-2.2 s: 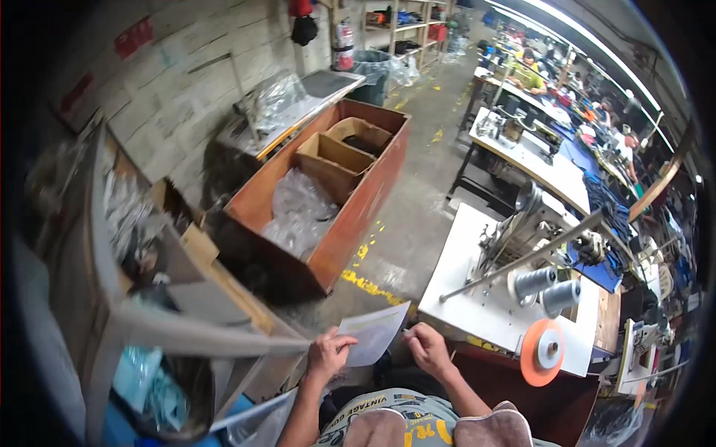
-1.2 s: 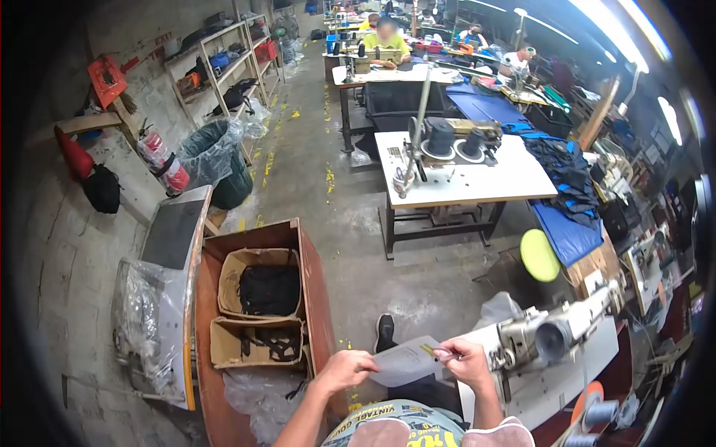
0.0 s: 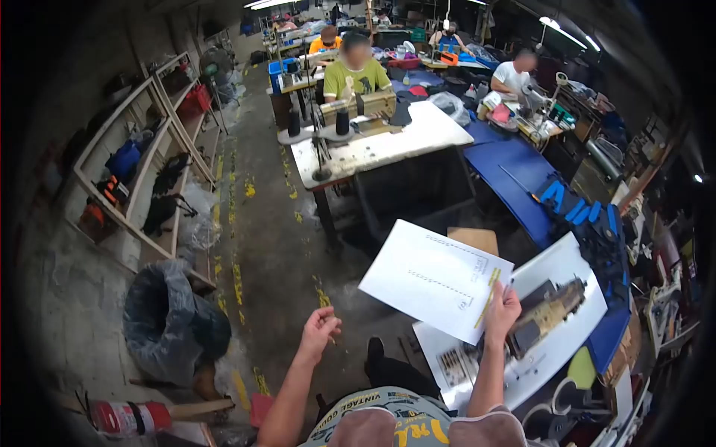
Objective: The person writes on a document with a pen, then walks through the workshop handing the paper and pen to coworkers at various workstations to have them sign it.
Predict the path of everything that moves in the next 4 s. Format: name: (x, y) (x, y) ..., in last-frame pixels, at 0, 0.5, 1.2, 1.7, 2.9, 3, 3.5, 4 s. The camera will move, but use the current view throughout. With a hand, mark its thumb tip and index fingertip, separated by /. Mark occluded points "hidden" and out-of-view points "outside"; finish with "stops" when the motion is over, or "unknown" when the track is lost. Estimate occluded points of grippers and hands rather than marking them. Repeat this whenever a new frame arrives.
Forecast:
white paper form with yellow highlights: (436, 279) (447, 170) (452, 134) (449, 126) (434, 109) stops
ballpoint pen: hidden hidden hidden (469, 124) (428, 115) (405, 93) stops
left hand: (336, 318)/(334, 310) (317, 270)/(313, 265) (392, 142)/(387, 136) stops
right hand: (499, 282)/(494, 290) (486, 182)/(483, 188) (476, 141)/(474, 148) (468, 125)/(471, 130) (427, 116)/(430, 110) (428, 122)/(433, 118) (431, 131)/(437, 128) (429, 140)/(438, 136)

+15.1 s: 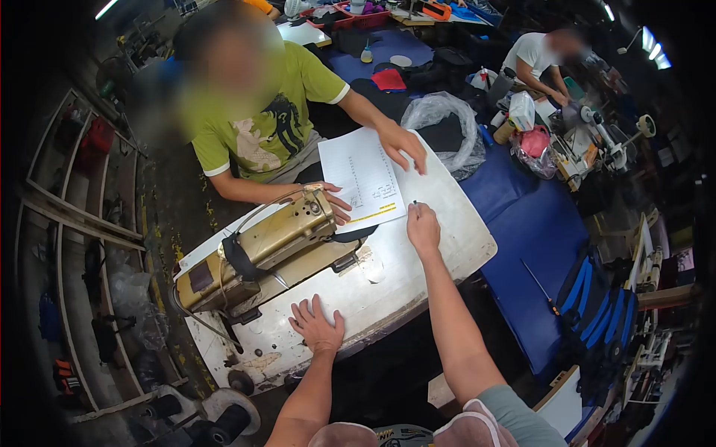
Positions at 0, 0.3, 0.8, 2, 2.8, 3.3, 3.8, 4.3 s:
white paper form with yellow highlights: (361, 179) (373, 180) (547, 252) (537, 111) (530, 79) (579, 82) stops
ballpoint pen: (415, 206) (415, 200) (537, 269) (527, 166) (531, 123) (532, 101) (536, 106) (538, 113)
right hand: (413, 204)/(417, 204) (407, 205)/(409, 212) (527, 252)/(521, 253) (535, 147)/(533, 146) (539, 99)/(535, 98) (545, 98)/(540, 101) (545, 106)/(543, 107) (545, 106)/(543, 106)

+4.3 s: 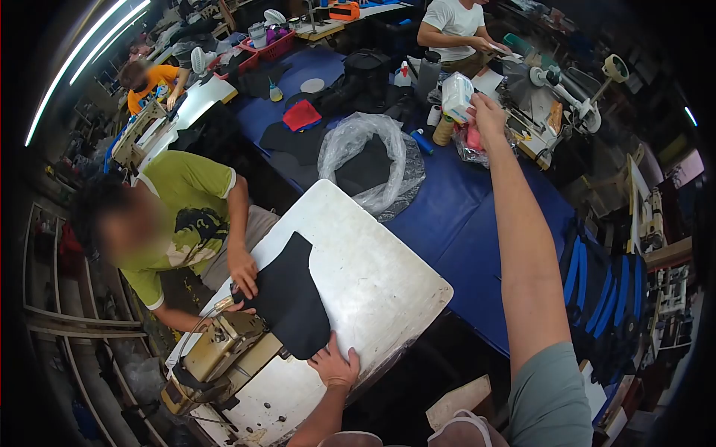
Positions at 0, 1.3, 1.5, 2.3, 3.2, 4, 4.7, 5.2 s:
white paper form with yellow highlights: (507, 56) (507, 56) (507, 56) (507, 56) (507, 56) (441, 92) (437, 82) (436, 81)
right hand: (473, 94)/(473, 94) (469, 108)/(474, 106) (467, 107)/(473, 105) (468, 108)/(472, 106) (480, 105)/(483, 102) (483, 67)/(479, 68) stops

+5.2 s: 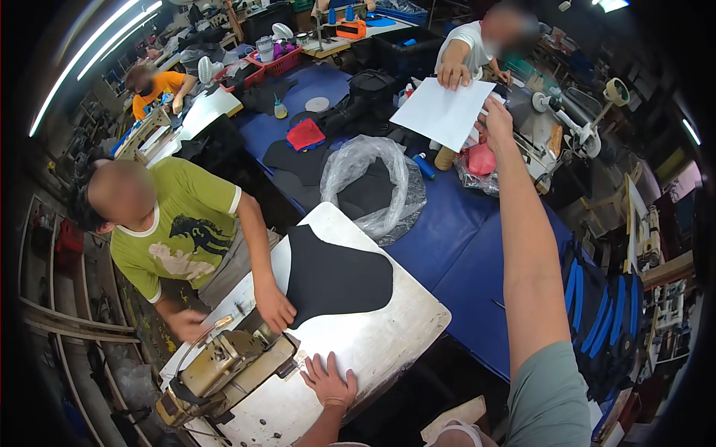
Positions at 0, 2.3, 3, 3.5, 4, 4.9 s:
white paper form with yellow highlights: (444, 112) (446, 141) (409, 428) outside outside outside
ballpoint pen: hidden (480, 115) (455, 404) outside hidden hidden
right hand: (486, 99)/(483, 95) (488, 121)/(487, 117) (464, 430)/(466, 420) outside outside outside

